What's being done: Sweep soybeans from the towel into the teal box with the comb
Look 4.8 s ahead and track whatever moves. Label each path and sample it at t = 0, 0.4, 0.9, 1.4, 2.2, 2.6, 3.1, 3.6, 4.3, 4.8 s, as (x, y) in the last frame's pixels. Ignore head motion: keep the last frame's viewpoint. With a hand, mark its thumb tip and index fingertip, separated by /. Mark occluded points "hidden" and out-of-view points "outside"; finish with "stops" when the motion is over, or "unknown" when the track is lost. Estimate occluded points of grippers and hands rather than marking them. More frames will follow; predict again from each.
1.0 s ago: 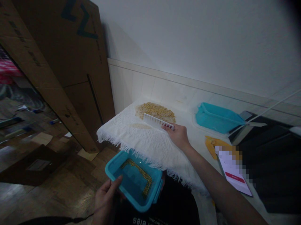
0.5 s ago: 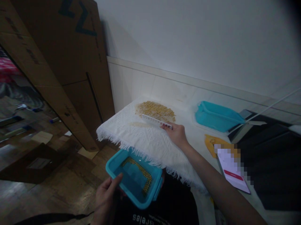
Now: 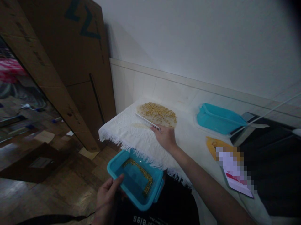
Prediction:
white plastic comb: (148, 121) (135, 119) (146, 116) (139, 120) (139, 115) (139, 112) (141, 113) (143, 113) (168, 120) (180, 113)
teal plastic box with latches: (136, 179) (135, 178) (135, 178) (136, 179) (134, 179) (135, 179) (138, 181) (139, 182) (147, 189) (149, 190)
left hand: (124, 174)/(123, 186) (123, 174)/(122, 187) (123, 174)/(122, 185) (123, 174)/(122, 188) (124, 173)/(122, 186) (125, 173)/(123, 186) (127, 176)/(125, 188) (127, 176)/(126, 189) (136, 181)/(134, 191) (139, 183)/(136, 194)
right hand: (152, 127)/(150, 126) (140, 126)/(139, 129) (149, 120)/(150, 125) (142, 127)/(142, 130) unknown

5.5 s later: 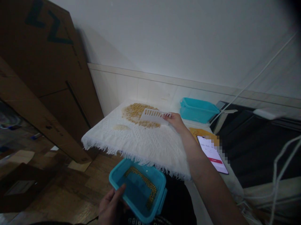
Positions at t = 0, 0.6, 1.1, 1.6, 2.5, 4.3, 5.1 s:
white plastic comb: (155, 117) (170, 123) (168, 124) (165, 126) (167, 127) (176, 131) (157, 124)
teal plastic box with latches: (138, 189) (141, 189) (139, 186) (136, 185) (133, 179) stops
left hand: (127, 184)/(126, 195) (130, 183)/(129, 194) (128, 183)/(126, 196) (127, 186)/(125, 202) (116, 178)/(116, 192) (118, 180)/(118, 189) unknown
right hand: (162, 116)/(162, 117) (176, 126)/(176, 127) (172, 128)/(172, 130) (169, 131)/(167, 132) (170, 133)/(171, 138) (181, 137)/(182, 141) (163, 128)/(164, 130)

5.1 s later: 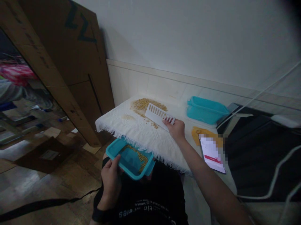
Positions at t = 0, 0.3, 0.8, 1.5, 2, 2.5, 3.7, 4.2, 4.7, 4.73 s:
white plastic comb: (159, 117) (160, 119) (159, 119) (170, 127) (165, 129) (165, 127) (150, 136) (163, 121) (163, 124) (163, 124)
right hand: (164, 121)/(166, 123) (165, 122)/(167, 123) (165, 123)/(166, 125) (174, 131)/(176, 135) (168, 134)/(169, 138) (169, 132)/(170, 135) (154, 141)/(155, 142) (168, 126)/(170, 129) stops

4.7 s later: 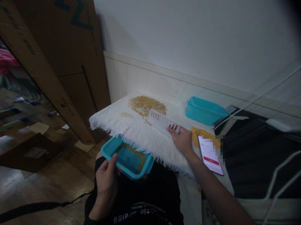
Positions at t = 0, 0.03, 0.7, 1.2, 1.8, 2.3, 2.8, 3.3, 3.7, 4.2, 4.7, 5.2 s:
white plastic comb: (163, 124) (163, 124) (163, 125) (164, 131) (161, 135) (157, 131) (152, 135) (158, 124) (156, 123) (151, 123) (147, 133) (160, 120)
right hand: (168, 127)/(170, 131) (169, 127)/(170, 131) (167, 130)/(168, 134) (169, 136)/(170, 138) (166, 141)/(167, 142) (161, 138)/(162, 140) (156, 141)/(157, 142) (162, 130)/(163, 132) (160, 128)/(161, 130) (157, 128)/(158, 130) (154, 135)/(154, 138) (164, 126)/(164, 127)

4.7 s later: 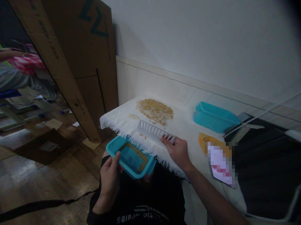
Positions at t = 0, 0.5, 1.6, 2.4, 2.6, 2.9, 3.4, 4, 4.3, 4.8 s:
white plastic comb: (155, 136) (168, 123) (166, 122) (162, 121) (160, 122) (157, 128) (158, 129) (153, 137) (178, 124) (175, 125)
right hand: (162, 138)/(161, 141) (173, 129)/(172, 131) (170, 125)/(171, 128) (167, 125)/(167, 126) (165, 126)/(165, 127) (163, 131)/(163, 134) (163, 132)/(163, 135) (163, 139)/(162, 140) (182, 128)/(182, 131) (179, 130)/(179, 133)

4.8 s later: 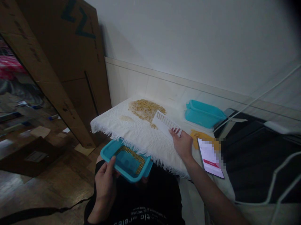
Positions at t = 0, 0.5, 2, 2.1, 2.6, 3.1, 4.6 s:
white plastic comb: (166, 124) (166, 127) (172, 131) (171, 133) (167, 132) (167, 130) (165, 128)
right hand: (171, 129)/(171, 132) (172, 131)/(172, 134) (176, 137)/(177, 139) (176, 137)/(176, 140) (172, 137)/(173, 141) (171, 135)/(173, 138) (169, 133)/(170, 136)

